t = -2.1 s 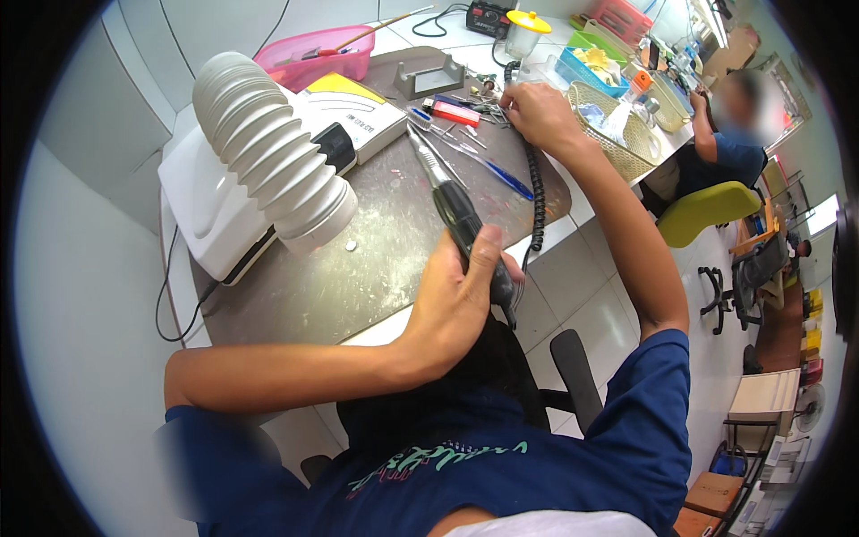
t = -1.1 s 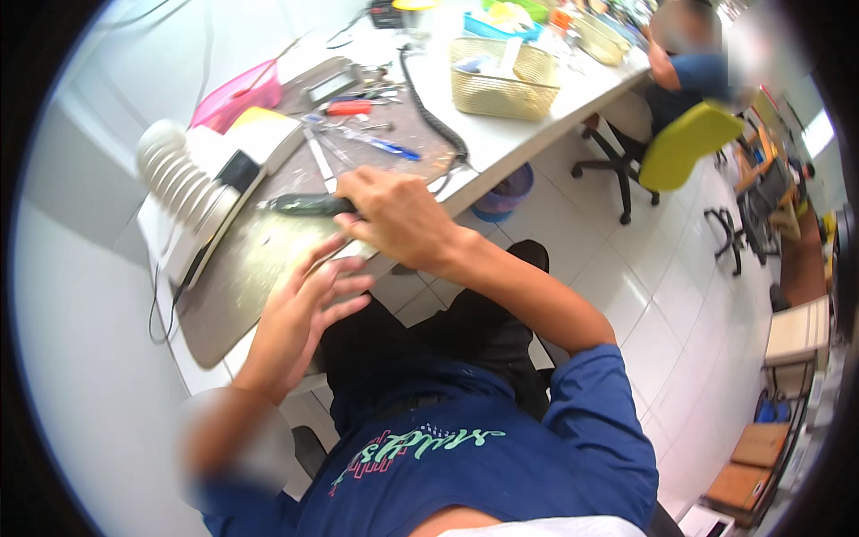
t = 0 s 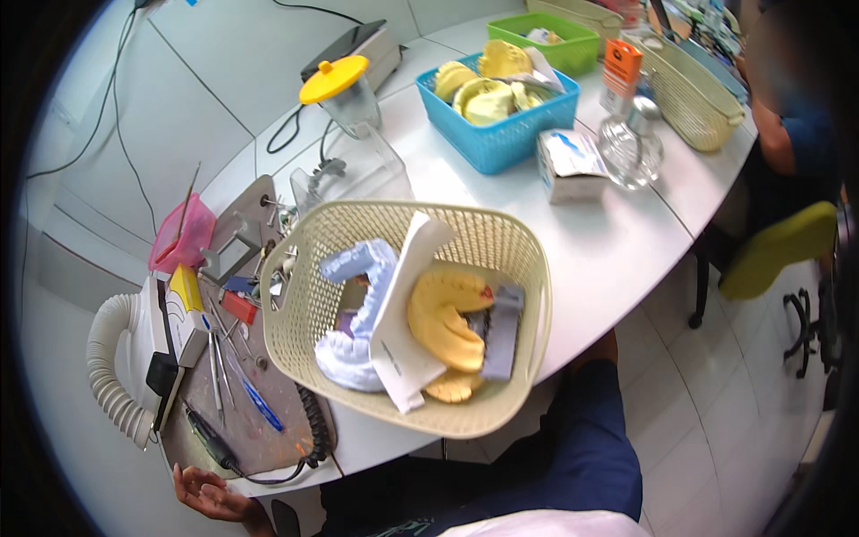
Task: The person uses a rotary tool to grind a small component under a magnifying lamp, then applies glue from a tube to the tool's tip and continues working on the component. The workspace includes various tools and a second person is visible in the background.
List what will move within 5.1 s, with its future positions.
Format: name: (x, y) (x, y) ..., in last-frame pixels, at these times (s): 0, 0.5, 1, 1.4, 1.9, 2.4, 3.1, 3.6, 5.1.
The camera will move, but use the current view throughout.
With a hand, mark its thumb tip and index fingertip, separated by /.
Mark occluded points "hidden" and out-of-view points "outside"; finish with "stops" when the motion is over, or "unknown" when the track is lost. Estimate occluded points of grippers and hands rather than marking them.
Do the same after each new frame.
yellow and black Autosol tube: hidden hidden hidden hidden hidden hidden hidden (490, 424) outside
cream wooden drawer: hidden hidden hidden hidden (577, 213) (580, 214) hidden hidden (643, 427)
left hand: (199, 485)/(173, 463) (198, 501)/(171, 487) (451, 474)/(439, 461) (518, 422)/(516, 411) (547, 257)/(541, 251) (541, 208)/(534, 206) (501, 264)/(490, 257) (468, 405)/(462, 396) outside
right hand: (544, 222)/(555, 220) (538, 212)/(557, 207) (538, 211)/(563, 205) (555, 216)/(574, 224) (543, 218)/(566, 235) (551, 219)/(569, 236) (551, 227)/(545, 236) (558, 247)/(555, 251) outside

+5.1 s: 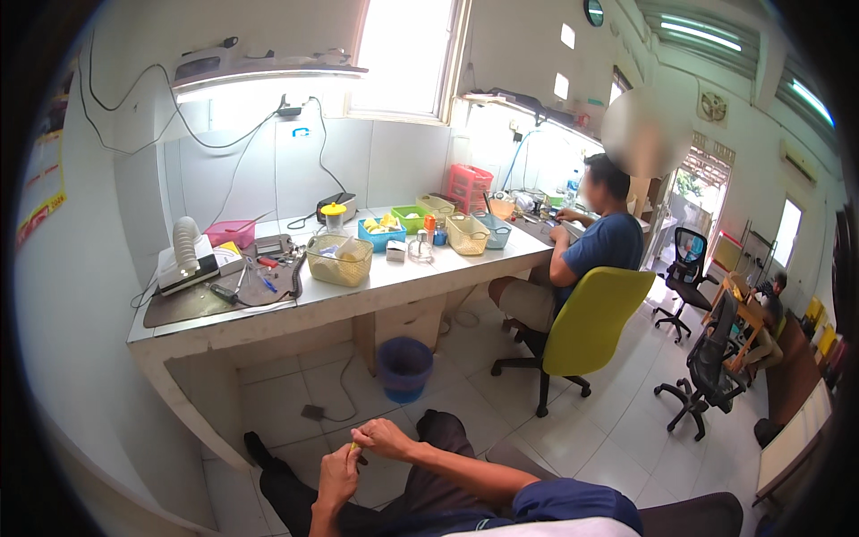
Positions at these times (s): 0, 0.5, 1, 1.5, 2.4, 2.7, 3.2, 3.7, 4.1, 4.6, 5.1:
yellow and black Autosol tube: (354, 450) (344, 497) (260, 404) (251, 336) (227, 304) (223, 312) (232, 312) (244, 308) (252, 288) (268, 272) (260, 270)
small white tube cap: hidden hidden (273, 392) (262, 351) (250, 287) stops
left hand: (359, 449)/(361, 447) (340, 473)/(338, 476) (272, 406)/(270, 404) (260, 332)/(261, 336) (229, 303)/(234, 306) (227, 310)/(231, 313) (237, 311)/(240, 314) (247, 306)/(251, 310) (242, 282)/(238, 285) (197, 300)/(196, 297) (200, 299)/(200, 298)
right hand: (352, 432)/(358, 444) (344, 466)/(346, 463) (277, 388)/(270, 385) (261, 326)/(258, 320) (235, 297)/(233, 289) (230, 305)/(225, 296) (239, 304)/(233, 295) (253, 301)/(250, 291) (256, 306)/(260, 276) (277, 280)/(275, 256) (269, 286)/(268, 271)

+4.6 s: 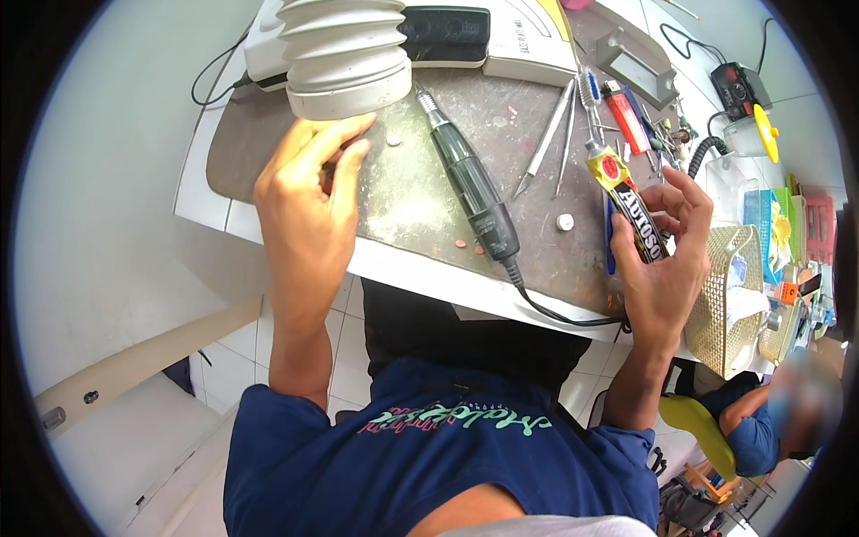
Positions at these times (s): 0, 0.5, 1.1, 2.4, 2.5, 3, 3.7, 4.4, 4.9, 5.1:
black and silver rotary handpiece: (468, 181) (468, 181) (468, 181) (468, 181) (468, 181) (468, 181) (468, 181) (467, 152) (507, 243) (514, 275)
small metal dental crown: (393, 140) (386, 156) (392, 163) (388, 178) (390, 180) (389, 168) (403, 156) (374, 105) (352, 120) (352, 120)
left hand: (370, 144)/(371, 129) (384, 153)/(384, 144) (392, 161)/(393, 161) (385, 169)/(391, 179) (385, 169)/(390, 179) (387, 165)/(391, 170) (387, 161)/(405, 155) (336, 137)/(362, 116) (401, 233)/(437, 174) (494, 332)/(544, 268)
right hand: (627, 218)/(668, 170) (613, 292)/(645, 267) (423, 208)/(418, 173) (404, 195)/(403, 177) (402, 197)/(404, 181) (397, 195)/(401, 182) (392, 196)/(398, 169) (458, 173)/(490, 115) (499, 259)/(565, 201) (499, 302)/(554, 236)

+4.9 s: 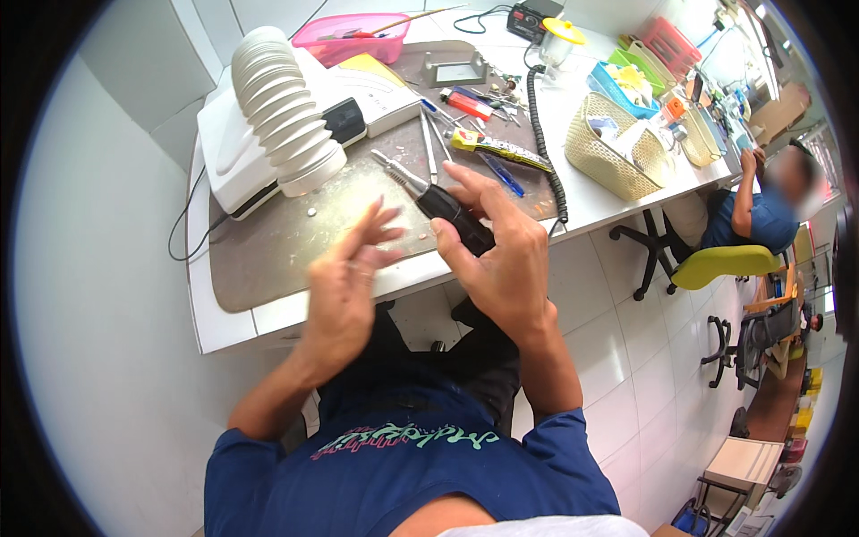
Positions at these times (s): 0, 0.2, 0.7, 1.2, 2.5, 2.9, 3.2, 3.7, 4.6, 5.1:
black and silver rotary handpiece: (446, 211) (460, 219) (555, 275) (542, 243) hidden (525, 264) (531, 267) (508, 297) (481, 280) (425, 250)
yellow and black Autosol tube: (501, 149) (501, 149) (501, 149) (501, 149) (501, 149) (501, 149) (501, 149) (501, 149) (507, 133) (523, 128)
white felt polishing bit: hidden hidden hidden hidden (517, 90) (514, 101) (497, 115) stops
left hand: (386, 247)/(385, 204) (478, 267)/(479, 215) (548, 322)/(552, 305) (558, 282)/(562, 270) unknown
right hand: (448, 222)/(456, 165) (464, 238)/(462, 182) (573, 266)/(540, 256) (553, 208)/(536, 199) (525, 93)/(525, 70) (517, 103)/(519, 89) (505, 134)/(512, 119) (525, 115)/(523, 101) (507, 140)/(515, 127) (527, 144)/(525, 113)

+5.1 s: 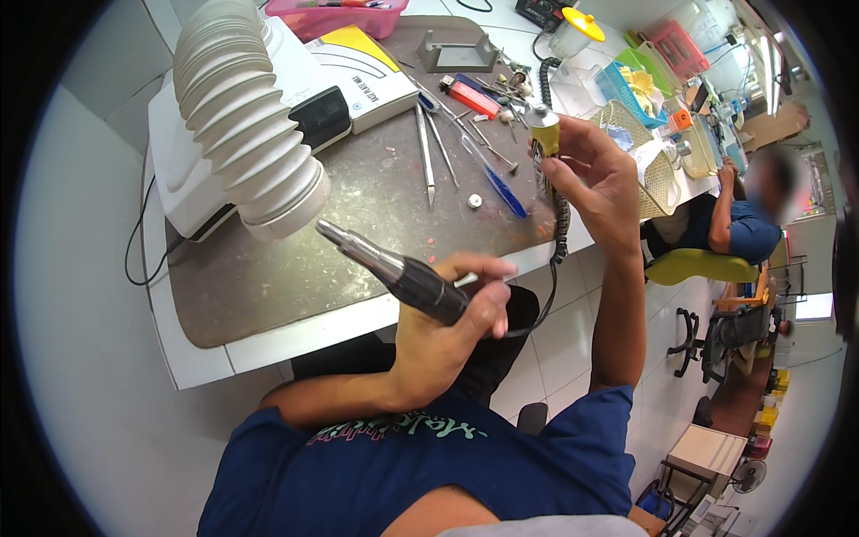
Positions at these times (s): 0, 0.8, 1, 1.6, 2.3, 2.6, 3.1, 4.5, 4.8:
black and silver rotary handpiece: (420, 285) (395, 284) (393, 286) (399, 290) (407, 294) (415, 293) (402, 282) (458, 302) (456, 300)
yellow and black Autosol tube: (544, 145) (473, 287) (471, 294) (478, 298) (480, 301) (486, 301) (494, 143) (458, 139) (458, 139)
small white tube cap: (475, 201) (476, 185) (509, 179) (510, 214) (515, 223) (516, 222) hidden (445, 81) (445, 81)
left hand: (502, 296)/(504, 266) (459, 290)/(466, 263) (460, 293)/(468, 269) (473, 303)/(481, 276) (482, 307)/(483, 275) (486, 307)/(486, 274) (456, 285)/(455, 236) (477, 329)/(483, 305) (476, 329)/(482, 305)
right hand: (543, 162)/(544, 124) (489, 198)/(482, 174) (517, 187)/(501, 163) (513, 222)/(503, 204) (502, 204)/(520, 213) (499, 204)/(519, 219) (501, 91)/(487, 78) (484, 193)/(474, 174) (471, 195)/(470, 179)

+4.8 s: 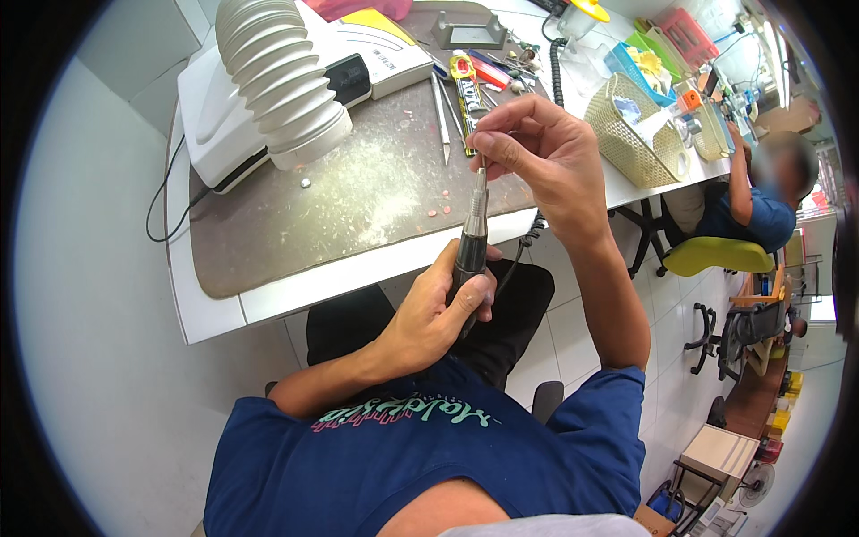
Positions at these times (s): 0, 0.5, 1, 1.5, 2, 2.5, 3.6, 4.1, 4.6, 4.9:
black and silver rotary handpiece: (471, 251) (471, 253) (467, 247) (463, 255) (510, 253) (495, 172) (525, 195) (527, 192) (507, 91) (486, 53)
small metal dental crown: (305, 183) (305, 183) (305, 183) (305, 183) (305, 183) (306, 171) (396, 199) (372, 185) (339, 194) (335, 184)
dark polishing wheel bit: (481, 138) (480, 130) (472, 145) (465, 150) (535, 162) hidden (512, 131) (518, 135) (445, 0) outside
left hand: (491, 277)/(496, 259) (488, 275)/(498, 260) (483, 270)/(493, 257) (485, 275)/(491, 256) (491, 316)/(490, 269) (296, 173)/(299, 156) (394, 198)/(393, 202) (368, 181)/(379, 178) (339, 199)/(342, 184) (332, 182)/(332, 173)
right hand: (482, 138)/(481, 127) (482, 140)/(476, 120) (476, 154)/(468, 137) (466, 237)/(479, 218) (543, 206)/(494, 222) (466, 172)/(499, 181) (495, 185)/(516, 180) (494, 186)/(512, 182) (481, 96)/(507, 100) (453, 50)/(479, 57)

